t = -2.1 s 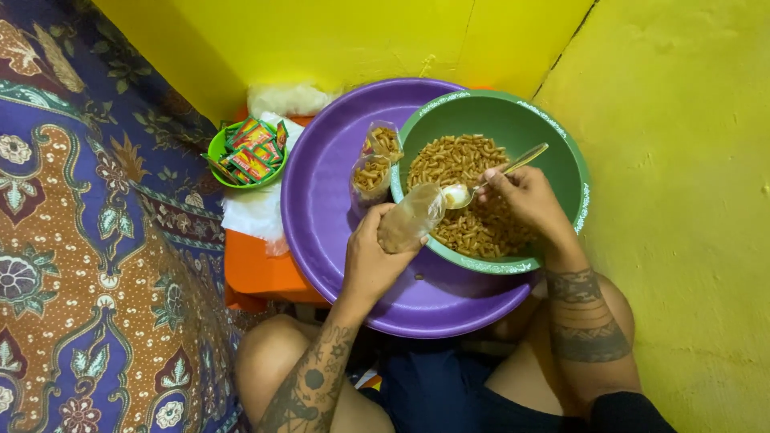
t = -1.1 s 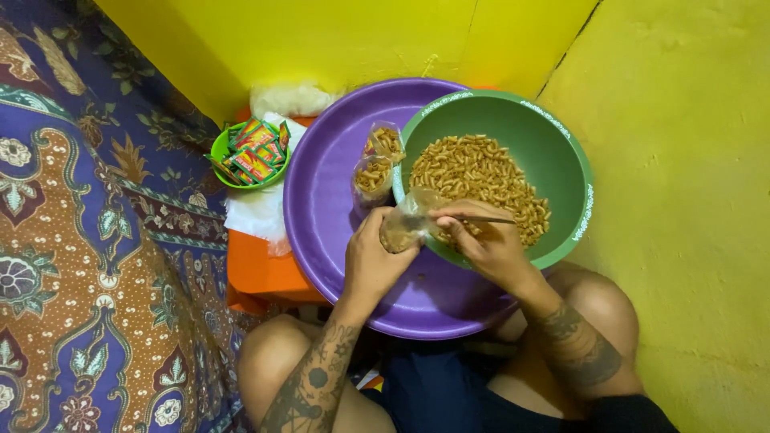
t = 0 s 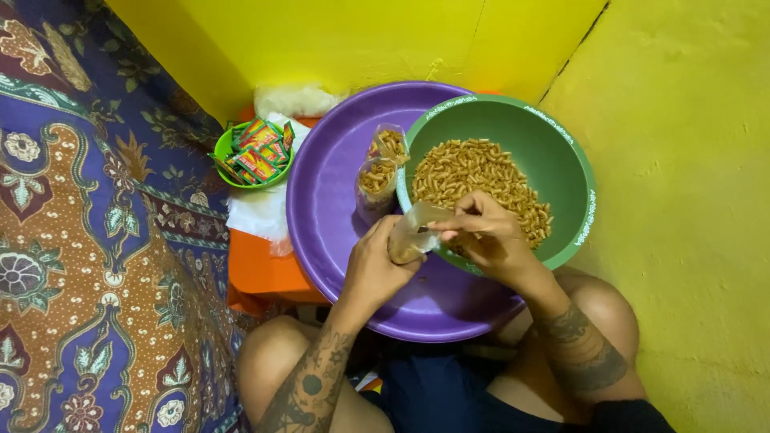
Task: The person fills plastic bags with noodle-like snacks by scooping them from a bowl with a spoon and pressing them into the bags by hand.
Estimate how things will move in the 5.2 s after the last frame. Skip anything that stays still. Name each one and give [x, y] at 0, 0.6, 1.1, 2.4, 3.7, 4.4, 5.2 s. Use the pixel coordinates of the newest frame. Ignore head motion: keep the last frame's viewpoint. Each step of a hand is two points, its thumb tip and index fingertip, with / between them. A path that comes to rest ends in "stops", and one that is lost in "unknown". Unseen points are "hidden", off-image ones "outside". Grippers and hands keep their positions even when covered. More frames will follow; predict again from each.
right hand: [442, 232]/[436, 229] [435, 236]/[435, 226] [458, 221]/[450, 225] [458, 233]/[439, 230] [459, 230]/[451, 220] stops

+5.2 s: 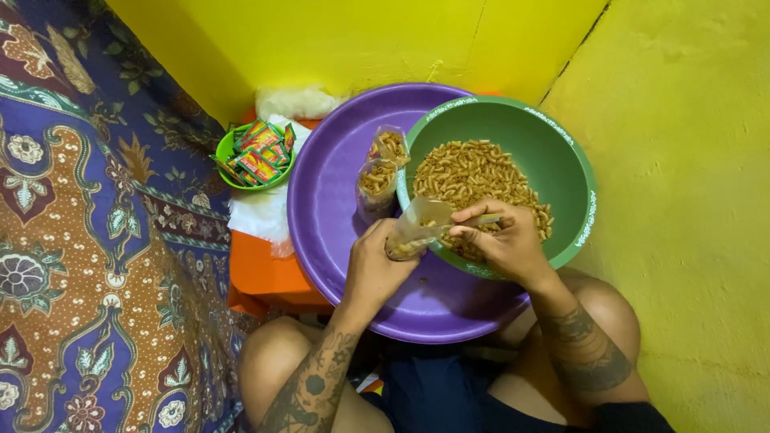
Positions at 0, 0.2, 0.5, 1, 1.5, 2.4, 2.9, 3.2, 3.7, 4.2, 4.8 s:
gold metal spoon: [448, 226] [450, 225] [446, 226] [453, 223] [465, 219] [511, 168] [487, 185] [491, 182] [514, 176] [508, 194] [473, 221]
left hand: [418, 257]/[409, 236] [417, 255]/[407, 234] [414, 254]/[407, 233] [417, 251]/[407, 231] [420, 249]/[408, 234] [428, 256]/[407, 228] [428, 254]/[408, 229] [435, 257]/[408, 228] [435, 256]/[411, 232] [435, 268]/[412, 241] [432, 261]/[412, 235]
right hand: [454, 231]/[455, 217] [456, 231]/[454, 217] [451, 232]/[446, 219] [464, 223]/[460, 212] [476, 221]/[474, 208] [543, 154]/[531, 156] [505, 172]/[496, 178] [512, 166]/[501, 173] [549, 154]/[535, 164] [542, 169]/[527, 179] [482, 225]/[477, 223]

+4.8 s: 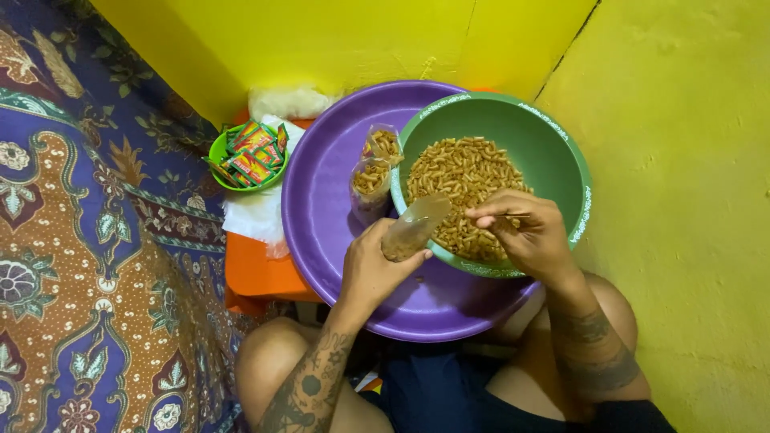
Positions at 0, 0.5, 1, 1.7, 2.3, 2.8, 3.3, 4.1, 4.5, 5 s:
gold metal spoon: [464, 216] [458, 223] [451, 226] [448, 225] [457, 220] [464, 221] [459, 220] [451, 221] stops
right hand: [474, 220]/[469, 219] [466, 228]/[459, 229] [457, 234]/[446, 232] [452, 228]/[444, 223] [476, 215]/[462, 211] [481, 219]/[472, 218] [465, 220]/[465, 211] [456, 223]/[451, 218] [455, 228]/[450, 224] [450, 230]/[447, 227]

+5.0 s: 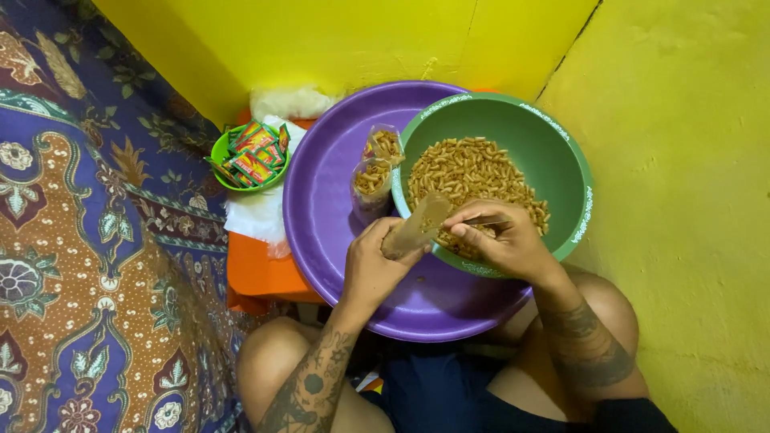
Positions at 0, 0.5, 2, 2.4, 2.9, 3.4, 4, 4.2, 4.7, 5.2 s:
gold metal spoon: [450, 225] [447, 232] [449, 224] [514, 167] [532, 144] [501, 169] [518, 169] [520, 170] [497, 189] [456, 223]
clear plastic snack bag: [415, 227] [408, 225] [413, 225] [404, 216] [290, 190] [319, 197] [384, 215] [402, 220] [415, 229] [414, 233]
left hand: [427, 249]/[409, 230] [417, 251]/[400, 227] [422, 245]/[404, 222] [420, 241]/[398, 215] [328, 208]/[294, 193] [349, 208]/[323, 202] [405, 234]/[379, 215] [416, 246]/[391, 224] [417, 255]/[399, 229] [423, 256]/[409, 228]
right hand: [453, 231]/[450, 227] [446, 237]/[439, 237] [447, 229]/[445, 227] [549, 152]/[524, 156] [543, 147]/[534, 136] [508, 175]/[499, 169] [543, 149]/[522, 162] [549, 146]/[524, 161] [517, 165]/[494, 181] [472, 224]/[453, 221]

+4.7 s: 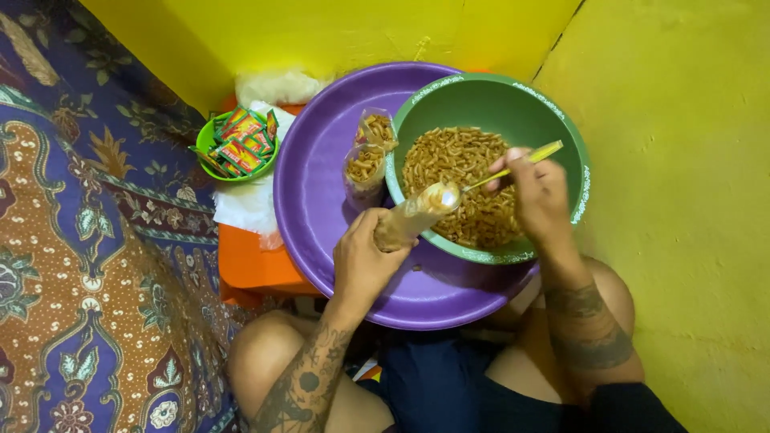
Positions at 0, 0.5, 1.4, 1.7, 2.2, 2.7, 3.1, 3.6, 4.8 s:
gold metal spoon: [492, 177] [451, 213] [451, 211] [451, 208] [455, 207] [447, 214] [445, 219] [445, 220] [453, 216]
left hand: [411, 246]/[392, 220] [418, 247]/[402, 218] [422, 240]/[405, 219] [424, 237]/[402, 217] [418, 240]/[401, 217] stops
right hand: [513, 152]/[489, 169] [467, 214]/[447, 211] [466, 209]/[449, 208] [465, 198]/[448, 193] [462, 207]/[456, 196] [449, 218]/[445, 211] [448, 223]/[443, 217] [444, 226]/[441, 221] [452, 220]/[450, 212]

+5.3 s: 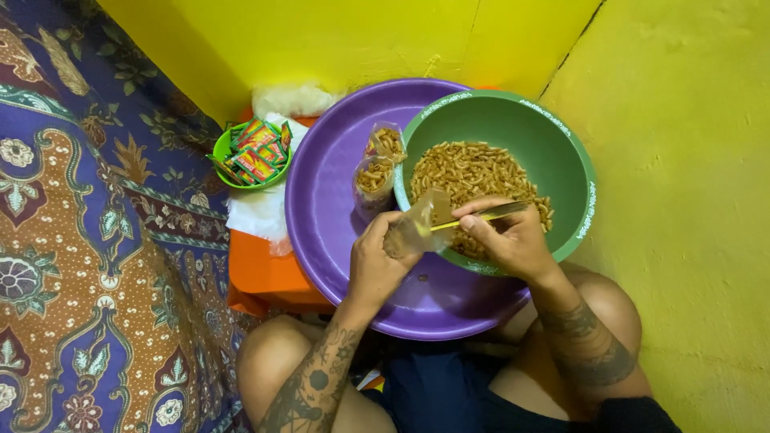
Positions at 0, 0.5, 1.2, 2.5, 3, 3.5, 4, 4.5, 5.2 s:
gold metal spoon: [464, 221] [501, 176] [469, 187] [497, 179] [504, 173] [513, 180] [463, 216] [455, 231] [465, 222]
left hand: [420, 251]/[407, 220] [433, 245]/[411, 220] [436, 265]/[411, 224] [424, 251]/[402, 220] [430, 252]/[404, 223] [433, 274]/[415, 240] [439, 279]/[424, 239] [425, 259]/[409, 223] [421, 259]/[411, 225]
right hand: [461, 223]/[457, 218] [523, 176]/[495, 187] [453, 238]/[467, 236] [499, 167]/[513, 202] [518, 159]/[503, 166] [536, 161]/[515, 169] [465, 208]/[459, 220] [451, 233]/[439, 231] [464, 227]/[462, 222]

